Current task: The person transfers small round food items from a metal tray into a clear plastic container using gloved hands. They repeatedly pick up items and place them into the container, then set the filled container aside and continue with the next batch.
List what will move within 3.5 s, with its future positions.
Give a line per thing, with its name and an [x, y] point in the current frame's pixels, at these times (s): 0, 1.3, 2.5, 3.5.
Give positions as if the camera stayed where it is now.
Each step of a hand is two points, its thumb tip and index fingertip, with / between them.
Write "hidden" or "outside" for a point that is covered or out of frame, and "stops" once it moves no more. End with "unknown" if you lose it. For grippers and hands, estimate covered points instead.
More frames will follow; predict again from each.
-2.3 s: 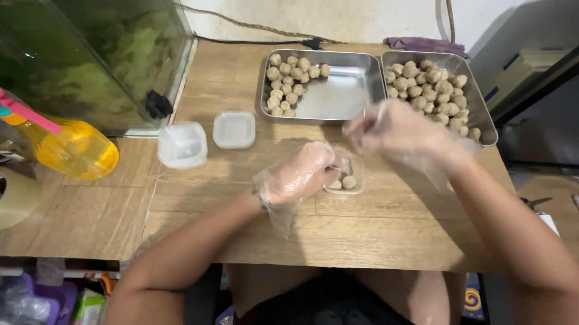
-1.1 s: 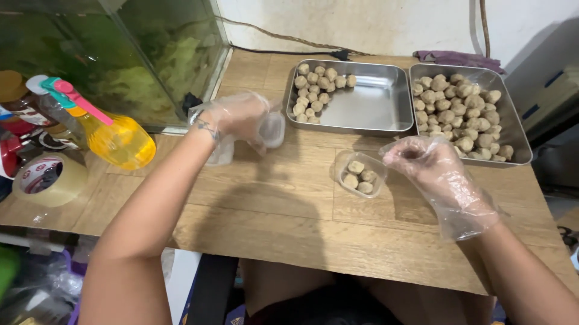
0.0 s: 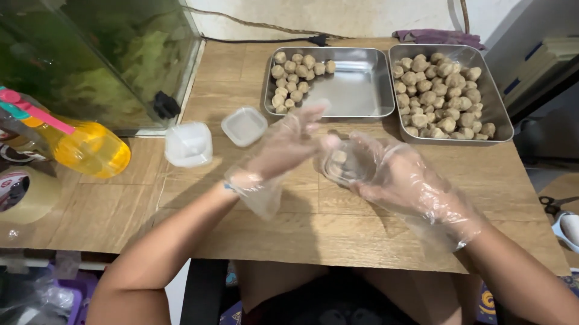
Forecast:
clear plastic container: [189, 144] hidden [189, 150] [350, 192]
left hand: [340, 156]/[334, 117] [263, 153]/[268, 133] [183, 164]/[194, 134] [312, 80]/[306, 90]
right hand: [346, 193]/[350, 139] [304, 103]/[305, 101] [370, 143]/[405, 175] [376, 181]/[367, 187]

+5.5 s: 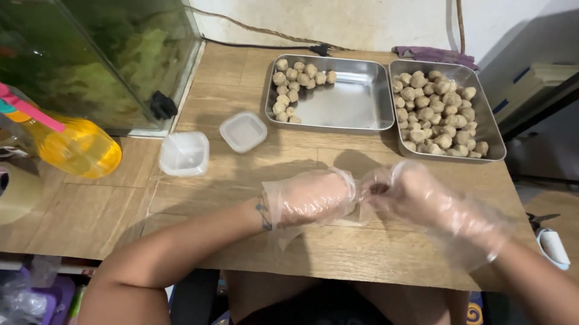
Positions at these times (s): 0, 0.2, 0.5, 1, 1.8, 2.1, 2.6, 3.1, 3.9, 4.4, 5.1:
clear plastic container: [353, 208] [353, 208] [353, 208] [353, 208] [353, 208] [353, 208] [353, 208] [353, 208] [353, 208] [357, 209] [431, 245]
clear plastic lid: [243, 132] [243, 132] [243, 132] [243, 132] [243, 132] [243, 132] [257, 132] [263, 113] [372, 196] [358, 202] [431, 242]
left hand: [343, 213]/[348, 203] [342, 206]/[342, 206] [349, 203]/[342, 203] [317, 75]/[314, 77] [330, 175]/[355, 176] [339, 188]/[339, 189] [269, 160]/[254, 125] [270, 142]/[282, 90] [351, 175]/[345, 140] [348, 202]/[344, 193] [310, 181]/[320, 173]
right hand: [367, 206]/[357, 194] [395, 193]/[352, 195] [363, 143]/[355, 129] [337, 92]/[334, 92] [372, 198]/[363, 205] [368, 185]/[363, 184] [392, 163]/[392, 161] [393, 164]/[394, 155] [376, 231]/[361, 171] [373, 233]/[365, 198] [296, 90]/[294, 99]

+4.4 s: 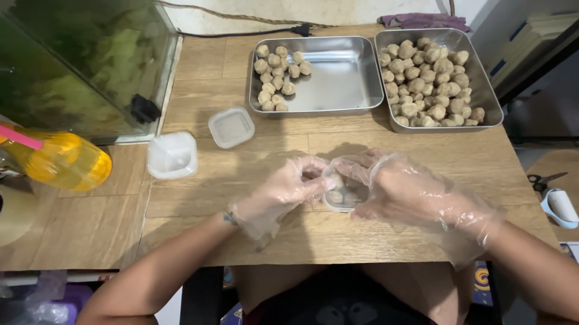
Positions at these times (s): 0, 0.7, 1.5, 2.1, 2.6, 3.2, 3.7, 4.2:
clear plastic container: [346, 190] [422, 220] hidden hidden hidden hidden hidden hidden
clear plastic lid: [348, 183] [422, 217] hidden hidden hidden hidden hidden hidden
clear plastic container: [173, 155] [173, 155] [177, 147] [345, 191] [351, 183] stops
left hand: [337, 184]/[334, 175] [295, 168]/[305, 158] [176, 175]/[183, 155] [342, 220]/[358, 156] [265, 77]/[261, 52] [352, 195]/[343, 193] [354, 209]/[336, 208] [353, 211]/[352, 193]
right hand: [368, 213]/[356, 178] [270, 74]/[271, 84] [375, 149]/[365, 153] [392, 142]/[372, 127] [415, 150]/[370, 147] [363, 125]/[356, 118] [304, 84]/[309, 77] [304, 74]/[304, 57]

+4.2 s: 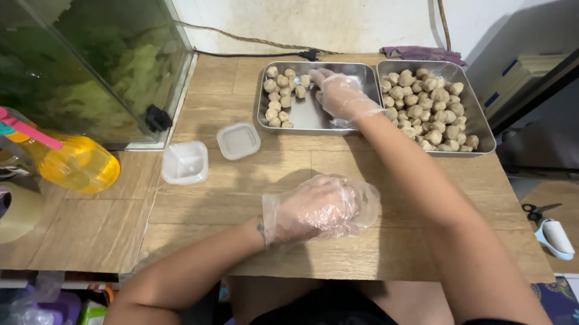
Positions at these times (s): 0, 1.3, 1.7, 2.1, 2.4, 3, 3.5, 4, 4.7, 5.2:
clear plastic lid: [239, 141] [239, 141] [239, 141] [239, 141] [239, 141] [239, 141] [239, 141] [244, 140] [250, 140] [326, 137]
round beige meatball: hidden hidden hidden hidden hidden hidden [346, 127] [369, 190] stops
left hand: [359, 228]/[359, 210] [289, 121]/[283, 114] [301, 121]/[295, 118] [362, 183]/[373, 169] [318, 179]/[344, 144] [295, 126]/[286, 123] [352, 131]/[345, 129] [303, 170]/[292, 148] [253, 163]/[261, 127] [329, 172]/[336, 117]
right hand: [315, 97]/[316, 81] [385, 154]/[388, 156] [376, 153]/[380, 150] [355, 189]/[356, 172] [362, 188]/[362, 193] [369, 177]/[368, 175] [376, 165]/[377, 138] [364, 201]/[357, 191] [368, 175]/[366, 173] [375, 193]/[371, 133]

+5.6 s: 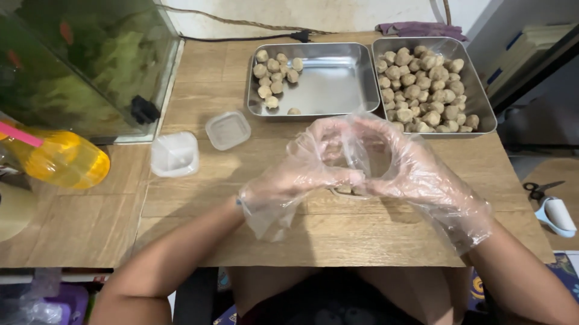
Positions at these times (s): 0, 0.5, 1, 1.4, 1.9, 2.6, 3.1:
clear plastic container: [349, 182] [349, 182] [357, 178] [431, 218] hidden hidden hidden
clear plastic lid: [357, 152] [359, 166] [360, 171] [432, 214] hidden hidden hidden
clear plastic container: [175, 154] [175, 154] [175, 154] [175, 154] [178, 152] [181, 150] [304, 158]
left hand: [359, 183]/[354, 132] [327, 156]/[324, 152] [345, 174]/[340, 164] [408, 216]/[410, 212] [222, 163]/[226, 128] [174, 179]/[184, 145] [280, 160]/[270, 146]
right hand: [358, 191]/[355, 116] [364, 201]/[375, 199] [346, 148]/[353, 150] [320, 48]/[304, 50] [321, 108]/[309, 121] [380, 107]/[393, 141] [365, 150]/[352, 140]

